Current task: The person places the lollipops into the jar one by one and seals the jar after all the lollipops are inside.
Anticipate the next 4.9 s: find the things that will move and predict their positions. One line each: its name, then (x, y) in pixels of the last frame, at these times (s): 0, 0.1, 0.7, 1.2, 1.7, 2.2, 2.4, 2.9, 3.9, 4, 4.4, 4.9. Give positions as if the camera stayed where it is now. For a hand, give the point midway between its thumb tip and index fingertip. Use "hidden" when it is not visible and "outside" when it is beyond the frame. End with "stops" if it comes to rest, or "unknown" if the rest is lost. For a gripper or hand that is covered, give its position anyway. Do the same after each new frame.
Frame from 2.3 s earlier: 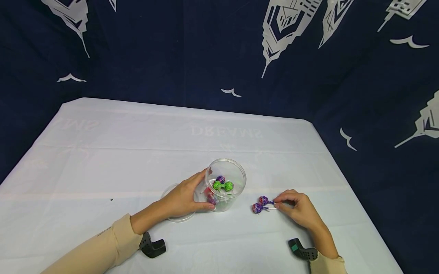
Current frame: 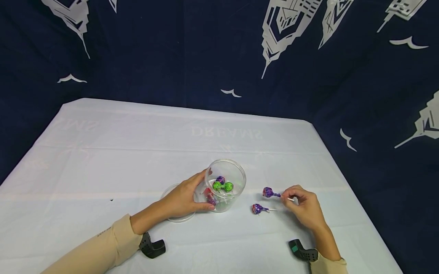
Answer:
purple lollipop: (272, 193) (273, 192) (274, 187) (272, 183) (268, 179) (259, 172) (251, 172) (222, 190) stops
right hand: (288, 199) (288, 198) (289, 193) (286, 187) (283, 179) (274, 171) (266, 170) (255, 170) (260, 174) (260, 175) (263, 180) (269, 185)

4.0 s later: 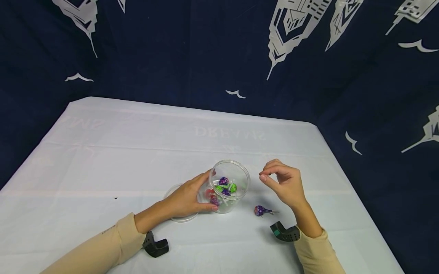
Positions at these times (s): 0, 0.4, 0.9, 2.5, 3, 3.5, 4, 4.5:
right hand: (265, 177) (267, 181) (274, 187) (277, 207) (277, 212) stops

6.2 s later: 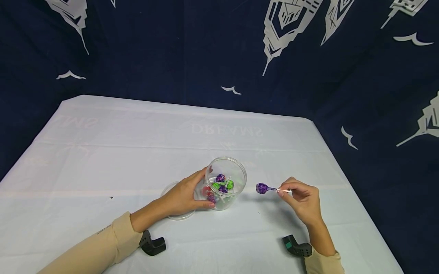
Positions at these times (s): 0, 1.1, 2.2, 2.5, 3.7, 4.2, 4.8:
purple lollipop: (267, 189) (258, 180) (229, 188) stops
right hand: (283, 191) (274, 179) (254, 174) (255, 174) (234, 188) stops

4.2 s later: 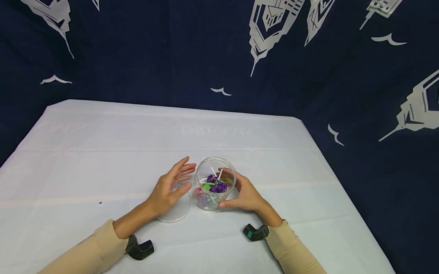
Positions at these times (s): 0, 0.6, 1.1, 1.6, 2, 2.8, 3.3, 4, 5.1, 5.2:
clear plastic jar lid: (172, 204) (172, 204) (171, 204) (170, 198) (162, 183) (173, 181) (199, 177) (217, 176) stops
left hand: (194, 172) (177, 205) (176, 211) (176, 200) (169, 186) (180, 182) (207, 181) (226, 180) (215, 175) (214, 175)

